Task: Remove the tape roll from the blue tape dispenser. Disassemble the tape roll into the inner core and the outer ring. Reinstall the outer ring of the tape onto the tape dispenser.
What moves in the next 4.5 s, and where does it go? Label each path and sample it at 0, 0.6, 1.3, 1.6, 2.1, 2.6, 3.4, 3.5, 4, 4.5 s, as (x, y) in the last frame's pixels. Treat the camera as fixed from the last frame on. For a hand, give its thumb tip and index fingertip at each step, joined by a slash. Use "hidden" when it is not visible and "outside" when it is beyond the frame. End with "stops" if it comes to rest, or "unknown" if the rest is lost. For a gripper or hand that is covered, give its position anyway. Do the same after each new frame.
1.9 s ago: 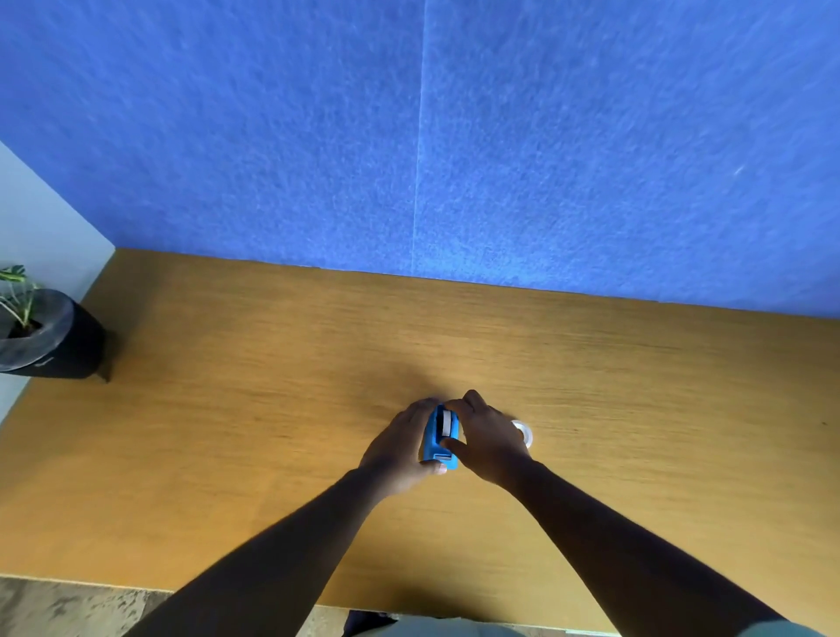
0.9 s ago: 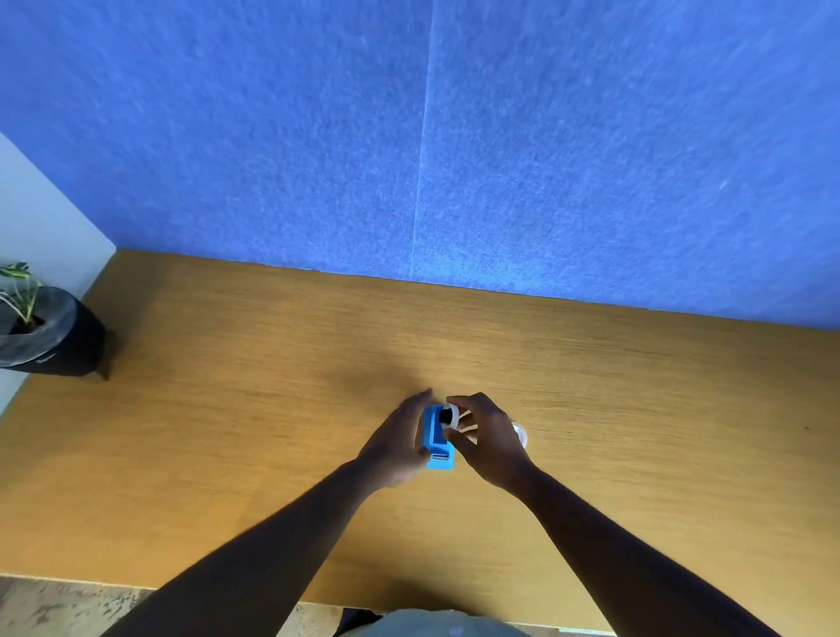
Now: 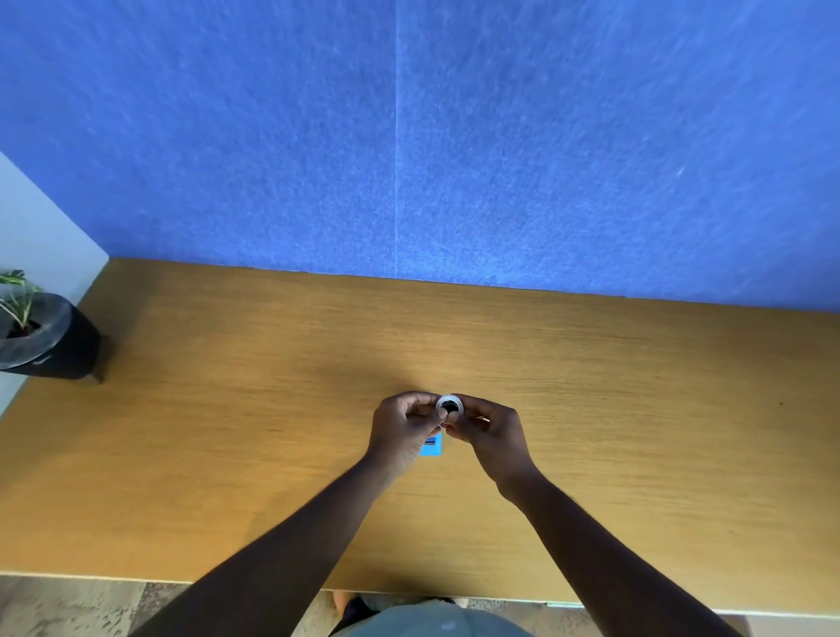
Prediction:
thin white tape ring: (450, 407) (450, 404) (467, 436) (495, 466) (507, 477) stops
small black inner core: (450, 407) (450, 404) (494, 407) (517, 419) (526, 435) (499, 433) (456, 417) (453, 417) (453, 408) (454, 408)
thicker white tape roll: (501, 419) (501, 419) (501, 419) (501, 419) (501, 419) (501, 419) (496, 426) (495, 425) (475, 408) (466, 408)
left hand: (449, 411)/(443, 403) (449, 406)/(445, 401) (462, 428)/(461, 428) (490, 456)/(489, 452) (508, 462)/(501, 461) (504, 444)/(504, 425) (458, 429)/(458, 412) (456, 428)/(457, 411) (456, 417)/(454, 400) (456, 417)/(452, 398)
right hand: (447, 412)/(443, 400) (453, 405)/(450, 392) (498, 401)/(496, 401) (520, 416)/(518, 416) (533, 436)/(528, 430) (504, 435)/(512, 422) (521, 437)/(478, 412) (517, 433)/(480, 411) (472, 426)/(477, 393) (463, 428)/(467, 391)

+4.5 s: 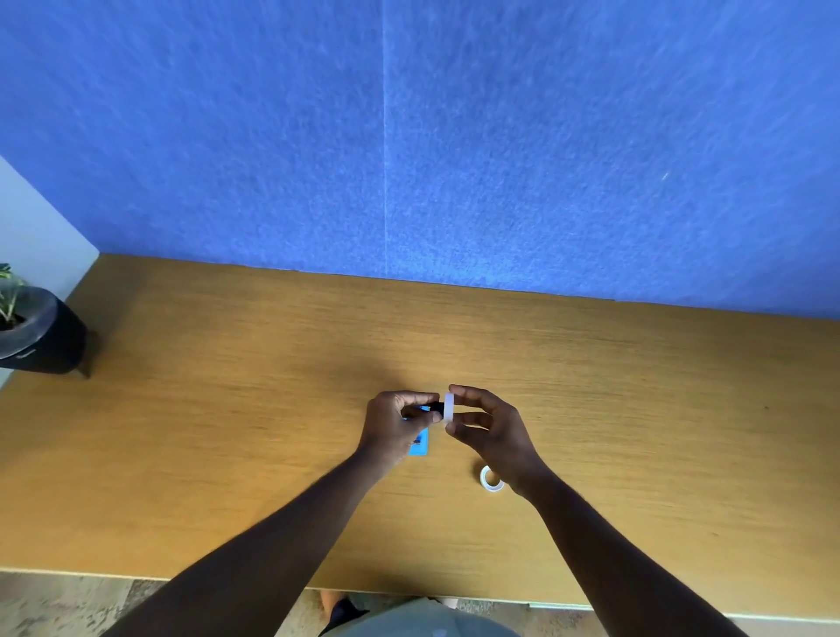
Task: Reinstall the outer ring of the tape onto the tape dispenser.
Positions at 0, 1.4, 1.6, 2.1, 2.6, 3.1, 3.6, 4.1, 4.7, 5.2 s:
small black inner core: (437, 407) (437, 408) (434, 408) (428, 400) (424, 399) (421, 398) (414, 397) (412, 401) (411, 411) (409, 407)
thicker white tape roll: (449, 407) (439, 407) (435, 406) (430, 399) (426, 399) (422, 396) (418, 397) (415, 402) (418, 411) (412, 404)
left hand: (440, 416)/(436, 397) (429, 417)/(431, 390) (428, 415)/(428, 394) (423, 407)/(418, 383) (419, 405)/(418, 382) (415, 405)/(414, 382) (408, 406)/(409, 381) (409, 409)/(406, 384) (405, 456)/(399, 395) (413, 452)/(403, 392)
right hand: (445, 427)/(450, 390) (438, 430)/(442, 390) (434, 430)/(438, 388) (442, 408)/(438, 381) (435, 403)/(432, 391) (430, 402)/(429, 388) (417, 411)/(418, 373) (415, 427)/(414, 382) (413, 432)/(417, 392) (414, 422)/(413, 384)

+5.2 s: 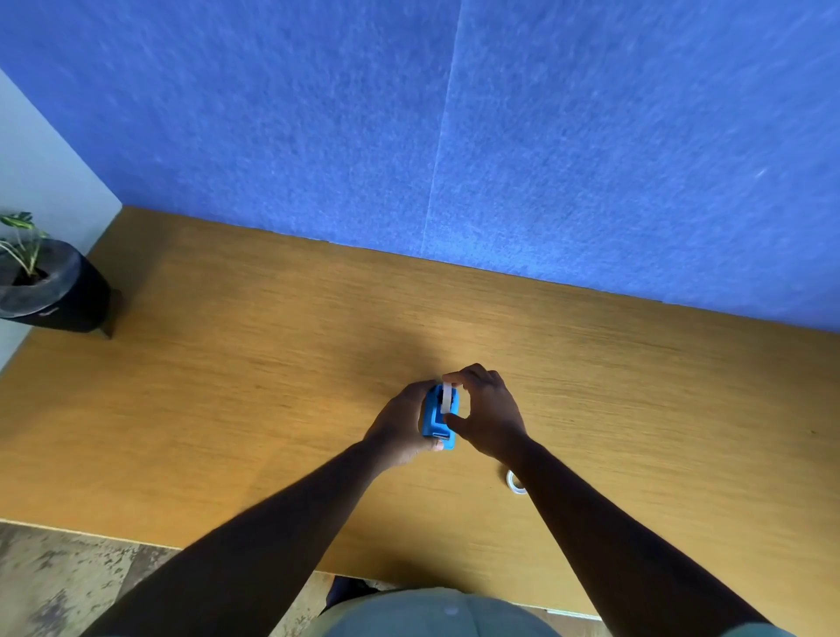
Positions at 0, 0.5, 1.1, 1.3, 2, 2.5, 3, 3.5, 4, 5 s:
right hand: (446, 416)/(448, 377) (446, 417)/(451, 378) (441, 418)/(448, 377) (445, 420)/(449, 377) (459, 427)/(456, 431) (447, 414)/(449, 435) (443, 415)/(448, 433) (446, 421)/(449, 435) (445, 433)/(444, 449) (441, 443)/(444, 464)

